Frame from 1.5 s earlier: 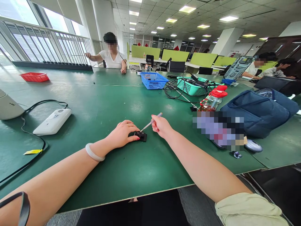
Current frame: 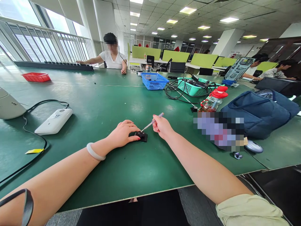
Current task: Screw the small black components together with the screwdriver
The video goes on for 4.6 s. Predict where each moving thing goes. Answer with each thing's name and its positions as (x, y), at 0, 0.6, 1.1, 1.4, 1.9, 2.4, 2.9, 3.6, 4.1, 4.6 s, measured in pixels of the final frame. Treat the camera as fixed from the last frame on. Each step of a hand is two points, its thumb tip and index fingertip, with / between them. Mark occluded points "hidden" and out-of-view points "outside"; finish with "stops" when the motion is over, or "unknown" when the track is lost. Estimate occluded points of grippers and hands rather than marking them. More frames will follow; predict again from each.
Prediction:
right hand: (152, 115)/(155, 120) (153, 115)/(156, 120) (151, 111)/(156, 120) (150, 112)/(153, 121) (151, 111)/(154, 120) (152, 109)/(153, 118) (151, 111)/(153, 118) (151, 109)/(154, 119) stops

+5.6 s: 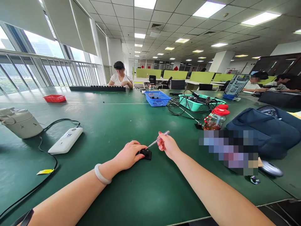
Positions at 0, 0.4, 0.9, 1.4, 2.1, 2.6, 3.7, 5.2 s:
silver screwdriver: (158, 139) (158, 140) (156, 141) (159, 139) (159, 139) (158, 140) (159, 138) (144, 174)
right hand: (157, 129)/(160, 138) (156, 130)/(159, 139) (155, 131)/(158, 140) (159, 129)/(161, 138) (157, 129)/(160, 138) (157, 129)/(160, 138) (159, 128)/(161, 137) (138, 175)/(145, 170)

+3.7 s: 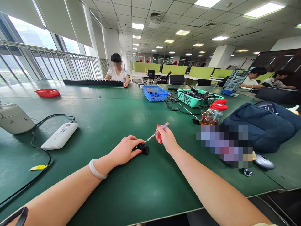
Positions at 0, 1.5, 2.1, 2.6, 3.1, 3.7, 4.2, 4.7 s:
silver screwdriver: (156, 133) (140, 169) (155, 135) (154, 138) (154, 139) (147, 155) (155, 137) (158, 135)
right hand: (155, 123)/(158, 132) (133, 169)/(141, 165) (152, 130)/(154, 137) (148, 136)/(151, 142) (148, 138)/(150, 144) (140, 154)/(144, 155) (149, 135)/(150, 142) (155, 128)/(155, 137)

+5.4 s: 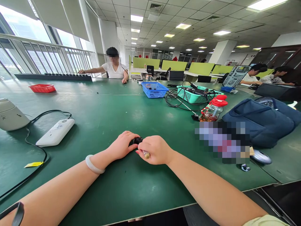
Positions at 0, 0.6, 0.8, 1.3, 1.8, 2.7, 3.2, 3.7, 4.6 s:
silver screwdriver: (145, 153) (153, 134) (156, 126) (156, 126) (150, 129) (150, 134) (150, 134) (151, 133) (148, 135)
left hand: (138, 146)/(140, 139) (138, 145)/(139, 129) (138, 145)/(140, 131) (139, 146)/(140, 139) (139, 149)/(141, 142) (139, 149)/(142, 142) (139, 149)/(141, 142) (139, 149)/(141, 141) (139, 147)/(142, 138)
right hand: (138, 150)/(143, 152) (147, 133)/(149, 139) (152, 123)/(153, 128) (154, 123)/(154, 122) (148, 130)/(151, 118) (152, 131)/(150, 125) (150, 131)/(149, 126) (149, 130)/(151, 125) (148, 132)/(148, 128)

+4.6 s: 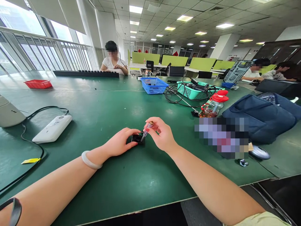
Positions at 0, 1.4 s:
silver screwdriver: (146, 131) (157, 123)
small black plastic component: (138, 139) (132, 146)
left hand: (137, 143)/(141, 134) (139, 148)/(138, 149)
right hand: (146, 128)/(146, 123) (158, 116)/(161, 114)

